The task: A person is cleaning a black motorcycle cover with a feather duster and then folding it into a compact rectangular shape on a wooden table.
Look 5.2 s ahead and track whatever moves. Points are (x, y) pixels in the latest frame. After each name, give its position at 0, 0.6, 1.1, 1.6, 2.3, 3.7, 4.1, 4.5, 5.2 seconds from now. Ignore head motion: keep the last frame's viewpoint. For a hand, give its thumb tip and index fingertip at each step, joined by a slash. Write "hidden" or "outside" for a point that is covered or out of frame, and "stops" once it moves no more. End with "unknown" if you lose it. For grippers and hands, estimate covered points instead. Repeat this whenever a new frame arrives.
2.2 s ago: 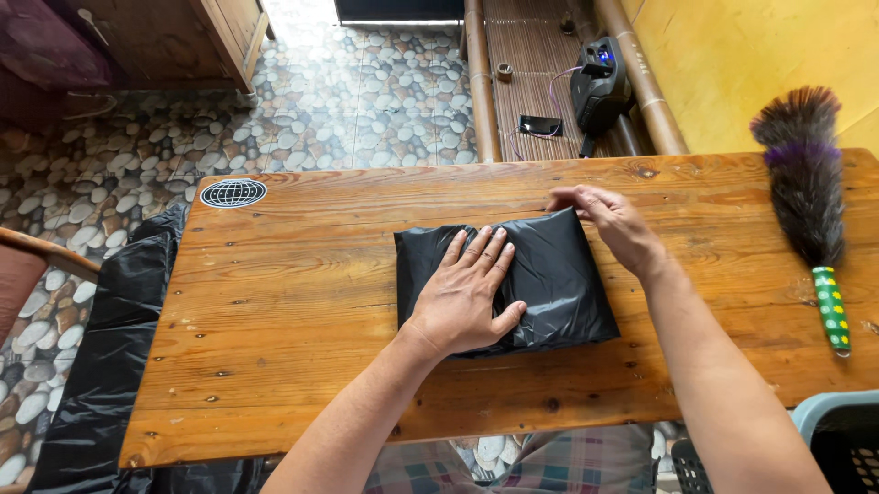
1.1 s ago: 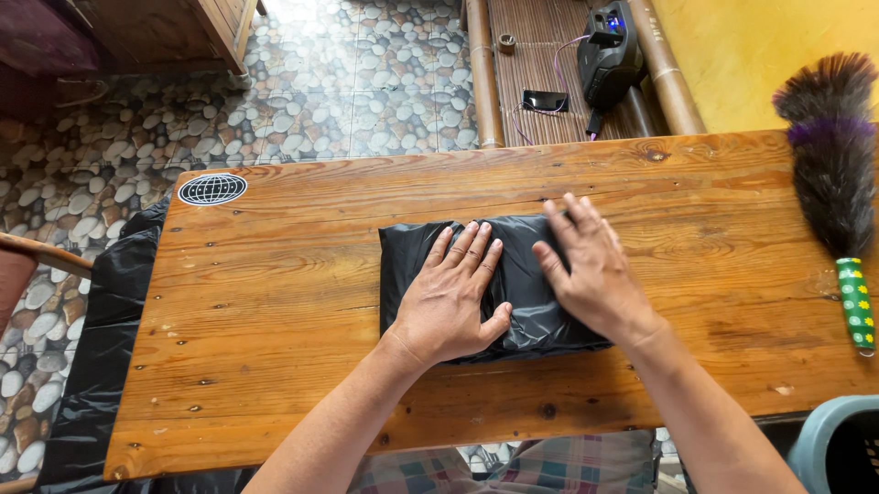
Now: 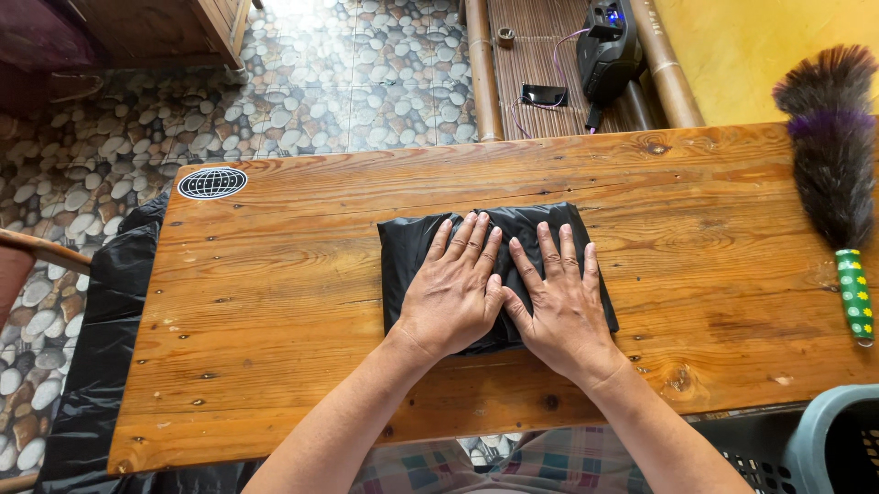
folded black motorcycle cover: (496, 279) (495, 281) (502, 280) (502, 278) (492, 278) (498, 272) (481, 270) (440, 279) (435, 282)
left hand: (499, 283)/(498, 231) (503, 284)/(499, 230) (525, 300)/(502, 240) (535, 316)/(504, 238) (531, 318)/(505, 237) (526, 301)/(490, 227) (512, 294)/(477, 229) (427, 221)/(455, 225) (420, 223)/(347, 203)
right hand: (501, 292)/(511, 243) (497, 300)/(509, 245) (556, 204)/(555, 178) (537, 197)/(546, 204) (517, 261)/(520, 217) (531, 309)/(554, 271) (501, 309)/(513, 285) (483, 322)/(475, 275) (487, 341)/(431, 297)

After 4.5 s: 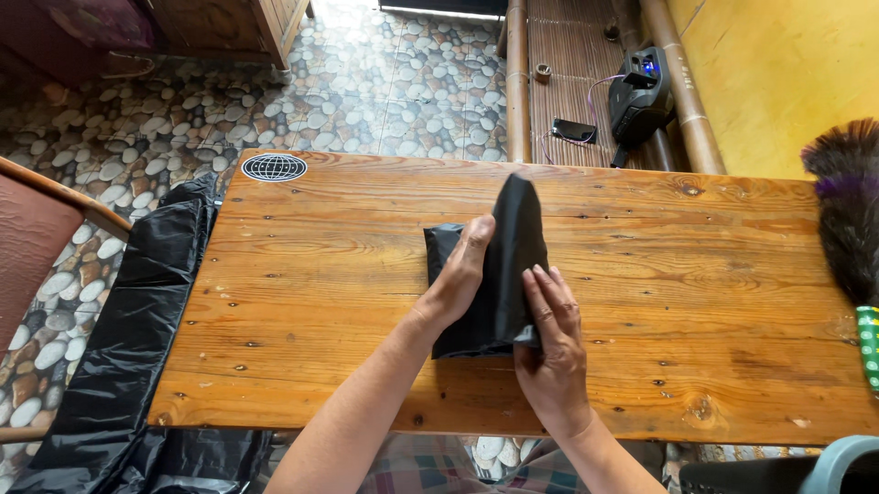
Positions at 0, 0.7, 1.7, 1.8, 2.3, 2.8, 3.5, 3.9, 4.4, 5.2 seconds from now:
folded black motorcycle cover: (492, 279) (482, 283) (542, 274) (544, 273) (551, 282) (547, 288) (553, 294) (547, 301) stops
left hand: (488, 223)/(507, 232) (476, 226)/(404, 200) (523, 265)/(497, 227) (531, 270)/(498, 224) (547, 291)/(505, 231) (550, 295)/(516, 238) (584, 298)/(531, 234) (566, 291)/(521, 237) (562, 290)/(521, 236) (557, 303)/(510, 257)
right hand: (527, 324)/(529, 278) (524, 345)/(481, 294) (551, 289)/(609, 226) (557, 294)/(652, 212) (570, 292)/(601, 252) (576, 292)/(602, 247) (587, 217)/(594, 259) (577, 225)/(581, 269) (578, 225)/(585, 269) (596, 242)/(614, 261)

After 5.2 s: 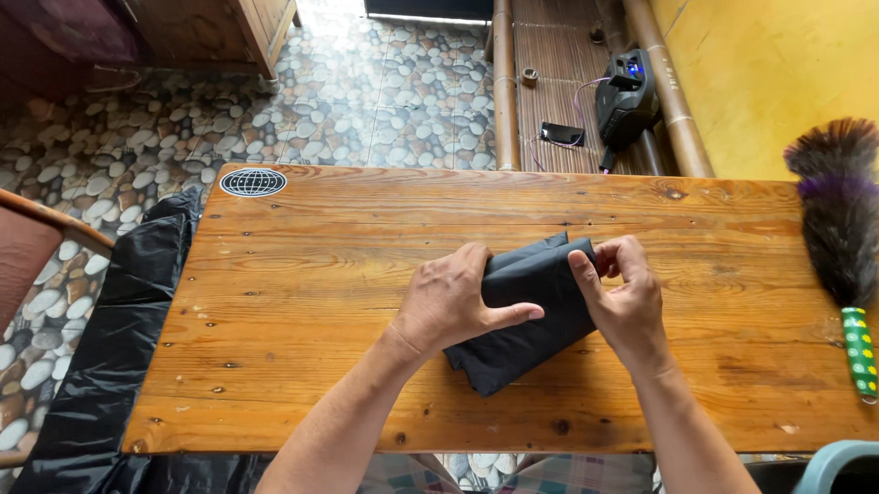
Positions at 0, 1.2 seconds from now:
folded black motorcycle cover: (522, 310) (510, 327)
right hand: (574, 253)/(593, 271) (505, 259)/(518, 247)

